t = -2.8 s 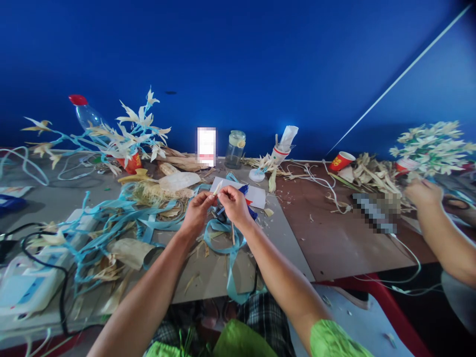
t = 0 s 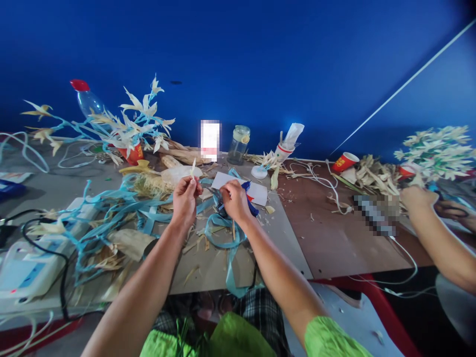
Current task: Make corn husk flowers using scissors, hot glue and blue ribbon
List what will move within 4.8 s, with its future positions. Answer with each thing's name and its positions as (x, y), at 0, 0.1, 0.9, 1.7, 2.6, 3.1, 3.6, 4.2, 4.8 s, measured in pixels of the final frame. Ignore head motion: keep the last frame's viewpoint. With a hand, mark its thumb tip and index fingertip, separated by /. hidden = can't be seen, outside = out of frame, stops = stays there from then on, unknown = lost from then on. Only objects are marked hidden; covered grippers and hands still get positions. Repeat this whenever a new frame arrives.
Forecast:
small rolled corn husk flower bud: (193, 170) (196, 168) (199, 171) (192, 171) (203, 176) (206, 178) (204, 176) (195, 176) (196, 177)
wide pale corn husk piece: hidden hidden hidden hidden (221, 184) (215, 182) (217, 184) (211, 179) (210, 180)
left hand: (198, 179)/(198, 180) (200, 180)/(199, 181) (203, 185)/(202, 182) (199, 182)/(197, 182) (210, 184)/(211, 188) (216, 189)/(213, 190) (207, 182)/(209, 191) (206, 183)/(202, 187) (206, 183)/(203, 187)
right hand: (224, 190)/(220, 193) (220, 198)/(214, 198) (218, 194)/(218, 198) (209, 200)/(202, 190) (231, 178)/(232, 182) (218, 187)/(219, 190) (228, 191)/(218, 191) (227, 186)/(223, 184) (227, 209)/(232, 211)

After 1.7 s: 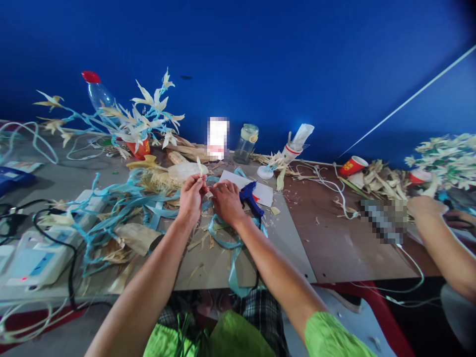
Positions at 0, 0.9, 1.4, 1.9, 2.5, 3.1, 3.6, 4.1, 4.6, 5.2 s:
small rolled corn husk flower bud: (200, 169) (210, 174) (213, 177) (212, 174) (202, 174) (204, 175) (205, 175) (201, 173) (196, 173) hidden
wide pale corn husk piece: hidden (228, 183) (223, 181) (225, 183) (218, 177) (217, 178) (218, 178) (214, 176) (208, 173) (195, 170)
black-handled scissors: (229, 207) (229, 207) (229, 207) (229, 207) (229, 207) (229, 207) (227, 204) (228, 196) (225, 190) (230, 200)
left hand: (206, 180)/(204, 180) (217, 182)/(218, 186) (223, 188)/(219, 188) (214, 180)/(215, 189) (214, 181)/(208, 185) (214, 182)/(210, 185) (214, 181)/(210, 185) (209, 180)/(207, 185) (203, 178)/(200, 187) (203, 177)/(198, 183)
right hand: (215, 198)/(208, 188) (239, 177)/(239, 182) (225, 185)/(226, 189) (235, 190)/(225, 189) (234, 185)/(229, 183) (233, 209)/(237, 211) (231, 201)/(231, 200) (230, 198)/(230, 192) (224, 193)/(223, 183) (221, 205)/(220, 200)

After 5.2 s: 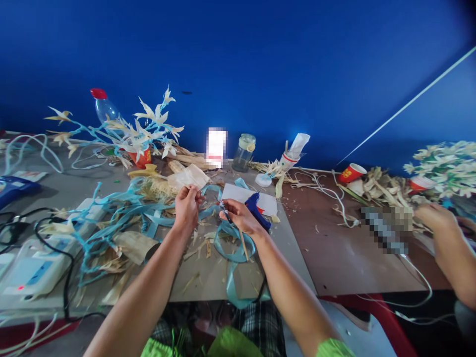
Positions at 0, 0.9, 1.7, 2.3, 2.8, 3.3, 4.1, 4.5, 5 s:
small rolled corn husk flower bud: hidden hidden hidden hidden hidden hidden hidden (196, 189) (208, 193)
wide pale corn husk piece: (193, 178) (206, 180) (206, 180) (207, 180) (207, 180) (216, 185) (216, 184) (225, 185) (225, 185)
narrow corn husk petal: hidden hidden hidden hidden hidden hidden hidden (206, 184) (221, 189)
black-handled scissors: (225, 209) (218, 207) (217, 206) (216, 203) (215, 203) (220, 203) (221, 205) (225, 204) (247, 190)
left hand: (201, 186)/(196, 192) (210, 189)/(205, 195) (209, 189)/(204, 195) (209, 188)/(203, 194) (204, 186)/(201, 192) (213, 190)/(208, 194) (211, 191)/(207, 199) (210, 189)/(206, 196) (221, 197)/(215, 205)
right hand: (218, 213)/(217, 208) (213, 216)/(212, 208) (212, 215)/(211, 207) (217, 212)/(214, 205) (215, 213)/(213, 207) (215, 211)/(215, 203) (220, 212)/(216, 206) (221, 208)/(220, 203) (238, 193)/(240, 183)

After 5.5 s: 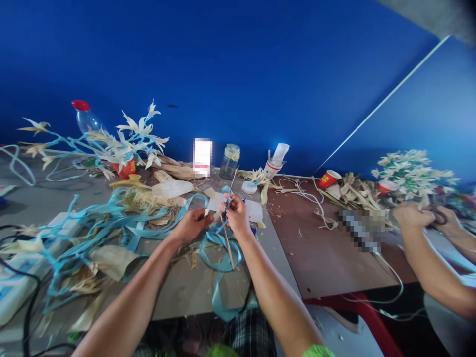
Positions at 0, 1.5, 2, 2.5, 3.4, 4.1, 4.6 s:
narrow corn husk petal: (218, 210) (201, 199) (199, 200) (196, 200) (196, 202) (188, 198) (198, 201)
black-handled scissors: (228, 199) (223, 203) (219, 205) (215, 209) (207, 215) (214, 207) (217, 206)
left hand: (214, 219)/(208, 224) (206, 204)/(204, 208) (205, 204)/(203, 208) (200, 201)/(198, 209) (199, 201)/(197, 209) (195, 198)/(192, 205) (206, 205)/(204, 211)
right hand: (220, 204)/(225, 196) (213, 208)/(219, 202) (209, 211)/(215, 203) unknown

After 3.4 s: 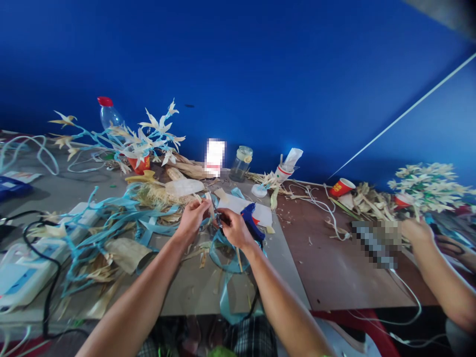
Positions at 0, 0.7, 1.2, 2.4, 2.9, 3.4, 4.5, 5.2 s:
narrow corn husk petal: (209, 201) (201, 197) (211, 200) (200, 197) (200, 198) (200, 198) (206, 199) (210, 201)
black-handled scissors: (218, 215) (226, 208) (229, 206) (215, 217) (215, 217) (214, 218) (224, 208) (218, 214)
right hand: (218, 221)/(213, 211) (217, 215)/(221, 204) (222, 211)/(225, 203) (211, 224)/(211, 212) (212, 224)/(210, 213) (210, 224)/(208, 214) (223, 216)/(225, 208) (212, 224)/(216, 211)

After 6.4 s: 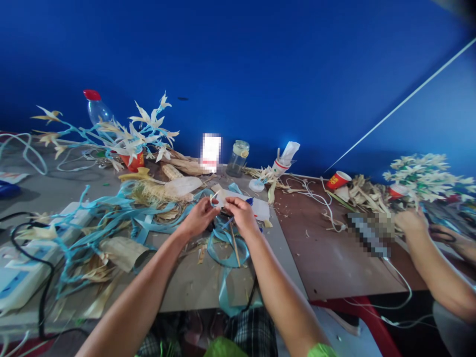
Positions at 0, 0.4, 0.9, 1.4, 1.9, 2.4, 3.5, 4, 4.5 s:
small rolled corn husk flower bud: (213, 198) (216, 195) (219, 195) (223, 196) (224, 198) (223, 198) (214, 195) (209, 191) (203, 189)
narrow corn husk petal: (221, 199) (233, 196) (229, 196) (231, 196) (231, 197) (230, 197) (221, 191) (216, 188) (209, 185)
left hand: (221, 209)/(218, 207) (217, 201)/(219, 207) (219, 204)/(221, 206) (223, 207)/(222, 201) (225, 208)/(223, 205) (224, 209)/(220, 208) (217, 204)/(212, 204) (213, 201)/(207, 202) (208, 198)/(202, 200)
right hand: (225, 204)/(223, 202) (232, 201)/(233, 202) (228, 201)/(230, 204) (228, 201)/(230, 204) (227, 201)/(230, 205) (226, 202)/(229, 205) (224, 204)/(224, 206) (242, 203)/(246, 196) (242, 216)/(251, 202)

